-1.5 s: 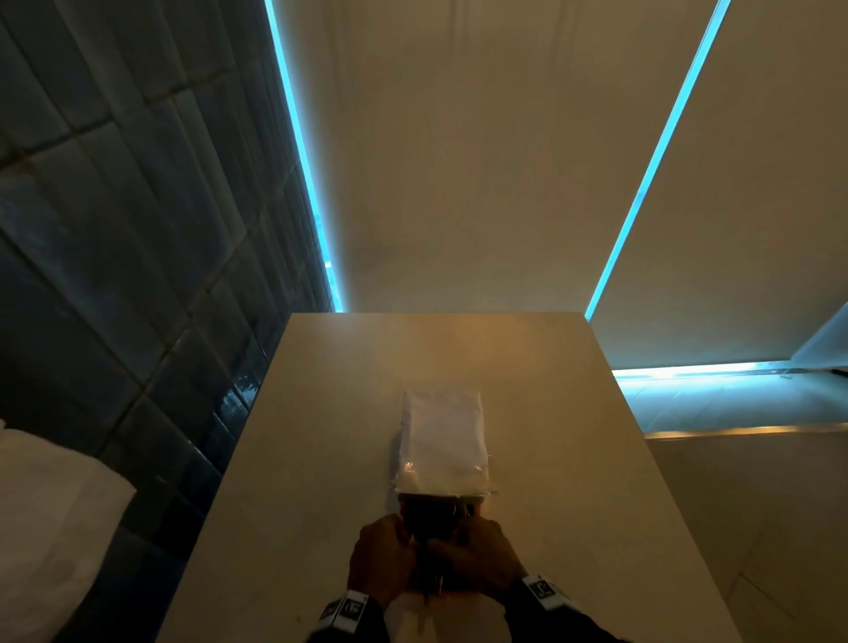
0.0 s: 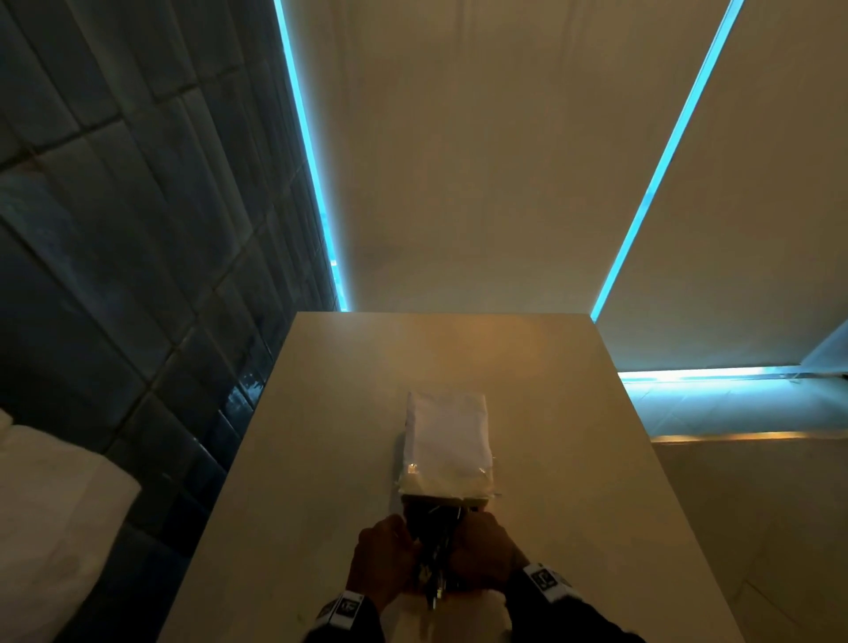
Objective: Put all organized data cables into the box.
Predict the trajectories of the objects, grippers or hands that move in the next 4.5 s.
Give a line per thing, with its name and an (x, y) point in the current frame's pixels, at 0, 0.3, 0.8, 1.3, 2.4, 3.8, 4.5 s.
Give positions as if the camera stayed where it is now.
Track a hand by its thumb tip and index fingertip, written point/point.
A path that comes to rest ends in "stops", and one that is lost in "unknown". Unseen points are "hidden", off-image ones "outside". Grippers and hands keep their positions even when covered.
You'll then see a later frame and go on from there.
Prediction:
left hand: (425, 537)/(410, 543) (424, 538)/(412, 543) (430, 566)/(420, 555) (445, 593)/(427, 553) (449, 553)/(439, 528) (415, 536)/(414, 545) (425, 547)/(423, 542)
right hand: (441, 545)/(445, 538) (450, 566)/(465, 548) (460, 546)/(476, 541) (444, 559)/(456, 550) (428, 561)/(442, 541) (444, 567)/(450, 560) (443, 564)/(459, 549)

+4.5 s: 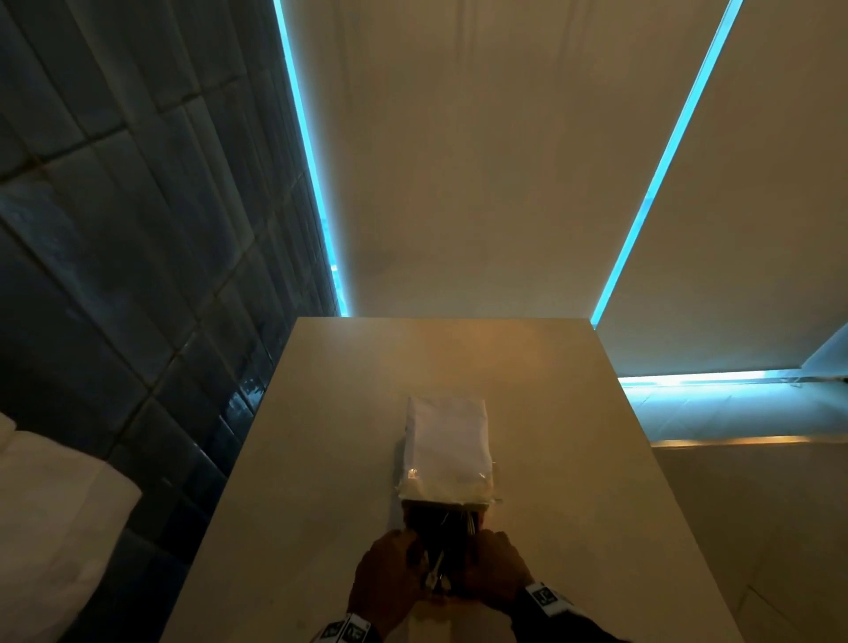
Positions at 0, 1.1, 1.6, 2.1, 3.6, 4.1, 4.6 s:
bundle of black data cables: (441, 546) (442, 542) (442, 534) (444, 521) hidden hidden hidden
brown box drawer: (443, 550) (443, 551) (442, 544) (444, 531) (443, 516) stops
left hand: (425, 553)/(423, 548) (452, 582)/(424, 569) (440, 560)/(426, 558) (435, 541)/(434, 530) (420, 512)/(405, 502) (412, 504)/(400, 481) (395, 554)/(391, 533)
right hand: (443, 569)/(459, 555) (446, 576)/(481, 567) (450, 557)/(477, 560) (463, 533)/(483, 534) (465, 519)/(473, 501) (470, 515)/(474, 493) (495, 553)/(503, 528)

